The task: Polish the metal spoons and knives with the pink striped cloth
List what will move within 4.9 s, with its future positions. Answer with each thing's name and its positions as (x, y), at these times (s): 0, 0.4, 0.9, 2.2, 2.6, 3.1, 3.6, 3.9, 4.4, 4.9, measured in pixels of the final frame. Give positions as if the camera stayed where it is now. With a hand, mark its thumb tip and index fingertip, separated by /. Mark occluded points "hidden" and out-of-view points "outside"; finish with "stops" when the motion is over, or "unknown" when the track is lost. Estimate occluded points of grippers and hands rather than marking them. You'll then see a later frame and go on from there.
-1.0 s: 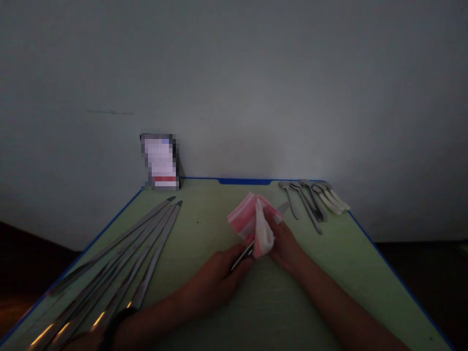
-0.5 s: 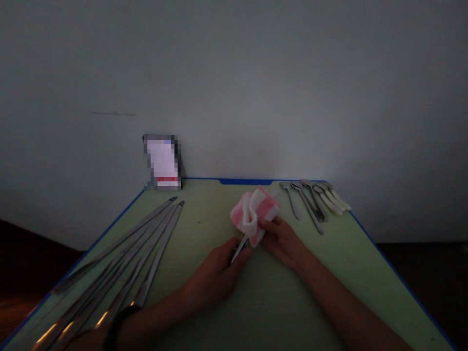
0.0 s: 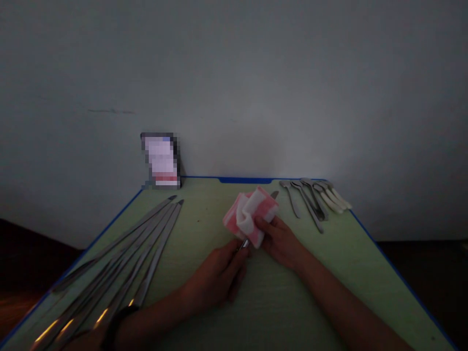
pink and white striped cloth: (250, 215) (250, 217) (250, 218) (254, 192) (243, 187) (261, 182) (242, 191) (234, 197) (260, 189) (244, 192)
metal table knife: (251, 235) (251, 234) (251, 235) (249, 226) (242, 223) (247, 219) (242, 225) (237, 228) (251, 226) (243, 229)
left hand: (249, 251)/(249, 263) (252, 255)/(249, 264) (244, 242)/(246, 268) (246, 248)/(251, 254) (243, 251)/(248, 248) (236, 236)/(247, 234) (241, 244)/(249, 247) (238, 240)/(247, 246) (246, 252)/(256, 254) (244, 252)/(251, 247)
right hand: (258, 220)/(252, 211) (255, 226)/(252, 215) (262, 219)/(257, 216) (266, 188)/(252, 200) (252, 182)/(248, 195) (264, 184)/(263, 188) (247, 188)/(242, 193) (242, 192)/(234, 200) (263, 185)/(262, 188) (250, 188)/(246, 195)

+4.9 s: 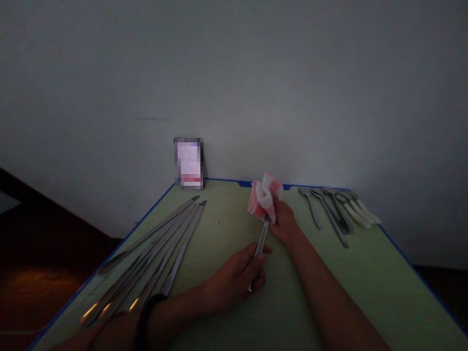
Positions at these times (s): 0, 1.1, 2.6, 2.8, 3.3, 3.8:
pink and white striped cloth: (264, 197) (262, 197) (253, 205) (244, 211) (240, 213) (245, 207)
metal table knife: (263, 234) (261, 233) (260, 229) (252, 226) (252, 216) (256, 225)
left hand: (264, 258)/(271, 254) (266, 261)/(271, 251) (264, 252)/(261, 273) (260, 246)/(261, 266) (256, 238)/(260, 260) (259, 245)/(264, 265)
right hand: (270, 194)/(266, 200) (271, 194)/(266, 205) (261, 200)/(260, 214) (248, 209)/(252, 223) (244, 216)/(240, 220) (253, 203)/(249, 212)

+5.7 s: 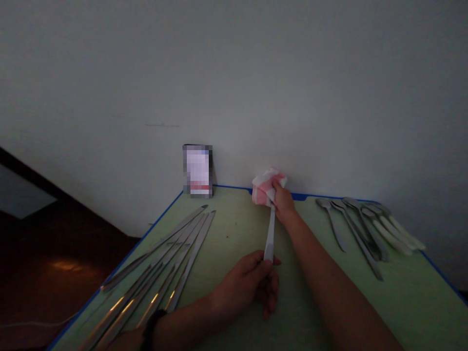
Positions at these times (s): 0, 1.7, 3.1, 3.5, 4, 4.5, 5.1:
pink and white striped cloth: (268, 185) hidden (271, 227) (267, 232) (267, 231) (271, 230) (267, 228)
left hand: (273, 261)/(278, 264) (273, 264)/(279, 267) (274, 262)/(273, 280) (276, 266)/(271, 290) (276, 266)/(272, 288) stops

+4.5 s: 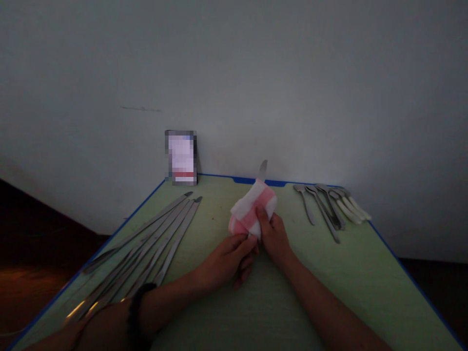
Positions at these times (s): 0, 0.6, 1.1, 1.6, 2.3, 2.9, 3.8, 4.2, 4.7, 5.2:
pink and white striped cloth: (252, 209) (249, 208) (251, 208) (253, 207) (254, 206) (253, 207) (252, 208) (252, 207) (262, 204) (265, 203)
metal table knife: (255, 214) (254, 214) (255, 213) (255, 214) (257, 220) (255, 221) (254, 221) (254, 220) (260, 231) (257, 231)
left hand: (256, 239)/(255, 254) (252, 233)/(252, 253) (250, 233)/(251, 254) (256, 237)/(253, 254) (256, 244)/(256, 260) (258, 245)/(255, 260) (258, 246)/(252, 266) (257, 241)/(253, 264) (264, 263)/(264, 272) (258, 249)/(255, 263)
right hand: (260, 209)/(258, 225) (246, 219)/(249, 218) (250, 215)/(251, 223) (249, 217)/(253, 223) (254, 212)/(257, 226) (252, 213)/(256, 227) (251, 214)/(255, 227) (252, 213)/(255, 226) (265, 205)/(262, 221) (270, 204)/(264, 218)

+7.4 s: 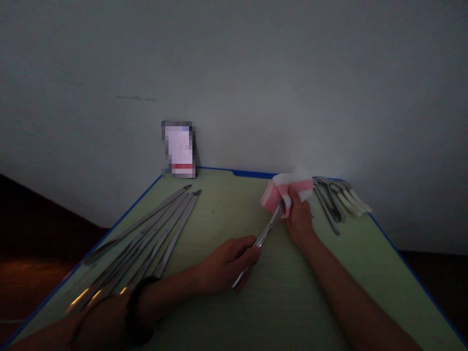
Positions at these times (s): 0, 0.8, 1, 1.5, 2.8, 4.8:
pink and white striped cloth: (285, 193) (265, 200) (293, 191) (264, 203) (272, 200) (270, 200)
metal table knife: (268, 229) (257, 229) (269, 235) (256, 232) (266, 226) (268, 223)
left hand: (261, 249)/(256, 267) (258, 246)/(258, 257) (264, 256)/(261, 274) (259, 245)/(256, 259) (254, 234)/(266, 252) (263, 249)/(261, 260)
right hand: (291, 190)/(285, 203) (273, 198)/(269, 214) (298, 188)/(289, 198) (269, 199)/(263, 216) (283, 194)/(269, 202) (270, 200)/(266, 208)

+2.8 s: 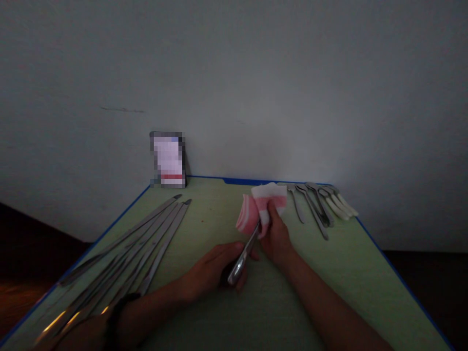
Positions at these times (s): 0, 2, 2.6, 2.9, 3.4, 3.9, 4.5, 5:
pink and white striped cloth: (261, 208) (260, 208) (248, 214) (245, 215) (242, 217) stops
metal table knife: (255, 234) (257, 231) (254, 222) (250, 225) (248, 226) stops
left hand: (243, 244)/(255, 262) (252, 258)/(250, 270) (248, 250)/(239, 277) (252, 259)/(244, 274) (248, 261)/(240, 278) (252, 263)/(248, 274) (248, 262)/(240, 279) (246, 264)/(241, 280)
right hand: (272, 201)/(259, 210) (259, 208)/(256, 216) (251, 219)/(247, 226) (245, 222)/(242, 230) (241, 226)/(237, 233) (241, 228)/(238, 234) (241, 226)/(237, 235) (241, 227)/(241, 236)

